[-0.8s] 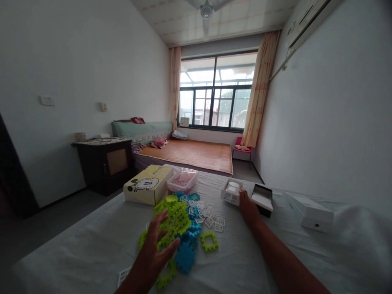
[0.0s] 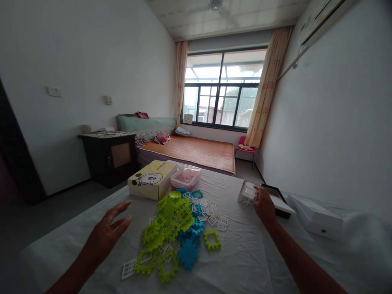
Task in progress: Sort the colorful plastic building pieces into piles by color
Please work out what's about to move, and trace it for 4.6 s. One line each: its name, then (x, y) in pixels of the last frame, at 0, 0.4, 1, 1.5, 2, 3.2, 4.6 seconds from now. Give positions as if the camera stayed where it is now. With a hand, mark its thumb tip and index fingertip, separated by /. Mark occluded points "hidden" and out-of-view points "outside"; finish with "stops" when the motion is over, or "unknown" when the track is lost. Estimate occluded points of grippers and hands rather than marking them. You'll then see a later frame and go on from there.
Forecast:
clear plastic container: (186, 180) (186, 180) (186, 180) (186, 180) (186, 180) (189, 183) (179, 172)
clear plastic container lid: (186, 174) (186, 174) (189, 173) (187, 171) (173, 170) (227, 196) (248, 216)
left hand: (133, 215)/(131, 203) (172, 195)/(171, 182) (192, 191)/(191, 183) (196, 179)/(195, 180) (174, 159)/(174, 159) (182, 180)/(181, 175) (177, 180)/(175, 183)
right hand: (256, 195)/(252, 188) (220, 211)/(215, 205) (223, 213)/(218, 209) (223, 215)/(217, 211) (223, 215)/(217, 210) (237, 199)/(235, 198) (256, 221)/(254, 218)

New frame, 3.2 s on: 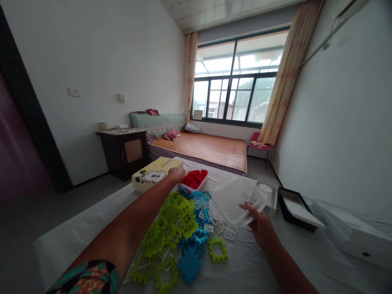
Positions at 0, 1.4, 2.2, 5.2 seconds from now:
clear plastic container: (194, 182) (180, 173) (214, 203) (229, 186)
clear plastic container lid: (236, 201) (256, 221) (307, 201) (232, 179)
left hand: (187, 179)/(185, 174) (177, 182)/(175, 185) (198, 193)/(197, 192) (149, 218)/(154, 212)
right hand: (247, 205)/(246, 202) (272, 235)/(268, 230) (315, 228)/(310, 215) (364, 224)/(375, 234)

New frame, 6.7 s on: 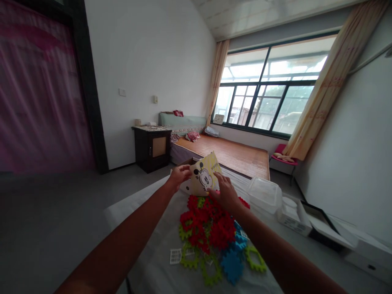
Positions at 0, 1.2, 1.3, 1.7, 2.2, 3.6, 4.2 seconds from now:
yellow cartoon shoebox lid: (203, 175) (242, 172) (250, 173) (294, 217) (334, 237) (345, 259) (345, 261)
white shoebox base: (186, 185) (199, 175) (200, 175) (206, 172) hidden (231, 177) (223, 181)
right hand: (211, 189)/(214, 172) (252, 185)/(256, 176) (259, 190)/(264, 182) (316, 250)/(323, 238) outside/(391, 288) outside outside

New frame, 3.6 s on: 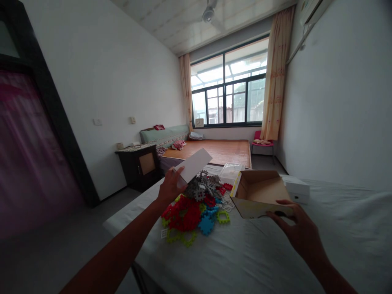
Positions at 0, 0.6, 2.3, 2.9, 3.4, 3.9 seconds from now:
yellow cartoon shoebox lid: (260, 194) (261, 196) hidden (280, 236) (271, 239) (270, 232)
white shoebox base: (193, 167) (187, 172) (254, 253) (260, 269) (259, 277) (261, 266)
left hand: (185, 186)/(182, 168) (172, 190)/(179, 174) (234, 264)/(237, 230) (235, 259)/(236, 221) (237, 259)/(237, 222) (249, 265)/(241, 222)

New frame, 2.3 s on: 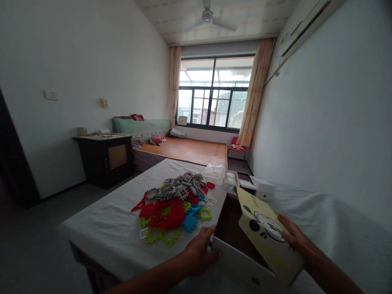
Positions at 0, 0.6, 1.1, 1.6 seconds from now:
white shoebox base: (236, 245) (241, 259) (240, 266) (241, 257)
left hand: (219, 257)/(222, 226) (219, 253)/(221, 218) (220, 252)/(222, 218) (232, 257)/(225, 219)

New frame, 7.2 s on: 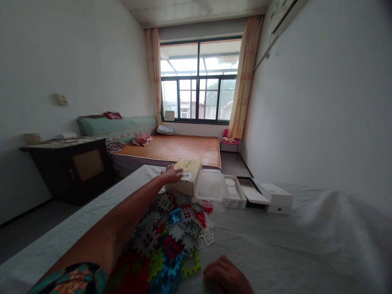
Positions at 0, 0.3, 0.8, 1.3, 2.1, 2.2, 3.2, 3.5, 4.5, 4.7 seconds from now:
clear plastic container: (209, 189) (209, 189) (213, 185) (214, 182) (211, 188) stops
clear plastic container lid: (209, 183) (209, 183) (213, 178) (214, 176) (211, 181) stops
white box with dark logo: (276, 198) (276, 198) (272, 191) (267, 187) (275, 201) stops
pile of colorful plastic building pieces: (165, 241) (165, 241) (165, 241) (165, 241) (165, 241) (167, 247) (167, 245) (171, 248) (175, 255) (177, 258)
left hand: (185, 174)/(184, 169) (209, 211)/(215, 185) (210, 206)/(220, 183) (207, 202)/(217, 182) (90, 256)/(90, 234) (113, 252)/(112, 228) outside/(113, 257) (129, 267)/(134, 234) (135, 248)/(128, 230) (145, 248)/(137, 230)

